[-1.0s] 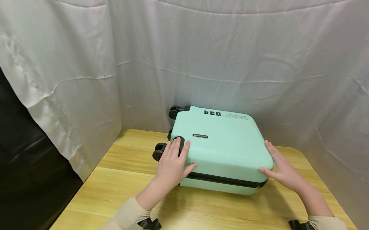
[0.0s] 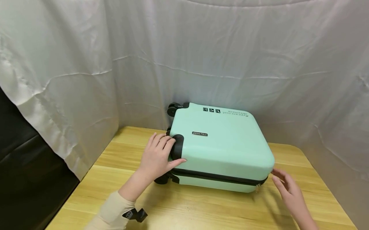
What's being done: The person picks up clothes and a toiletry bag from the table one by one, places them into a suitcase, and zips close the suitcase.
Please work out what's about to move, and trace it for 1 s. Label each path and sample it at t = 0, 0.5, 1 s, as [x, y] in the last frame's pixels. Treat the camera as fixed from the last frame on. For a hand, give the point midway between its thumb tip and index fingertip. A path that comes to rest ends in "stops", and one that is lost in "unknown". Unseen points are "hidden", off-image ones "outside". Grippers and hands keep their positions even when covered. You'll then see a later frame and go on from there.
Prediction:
right hand: [273, 172] [262, 187] unknown

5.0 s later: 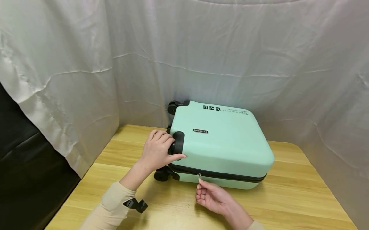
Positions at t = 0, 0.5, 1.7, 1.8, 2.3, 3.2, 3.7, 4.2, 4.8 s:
metal suitcase zipper pull: [199, 178] [190, 177] [183, 175] [183, 175] [184, 175] [184, 175] [184, 175] [184, 175] hidden
left hand: [180, 150] [180, 151] [175, 146] [172, 145] [158, 148] [163, 170] [178, 179] [186, 181] unknown
right hand: [200, 183] [190, 182] [183, 183] [184, 184] [190, 187] [214, 170] [218, 152] [200, 143] unknown

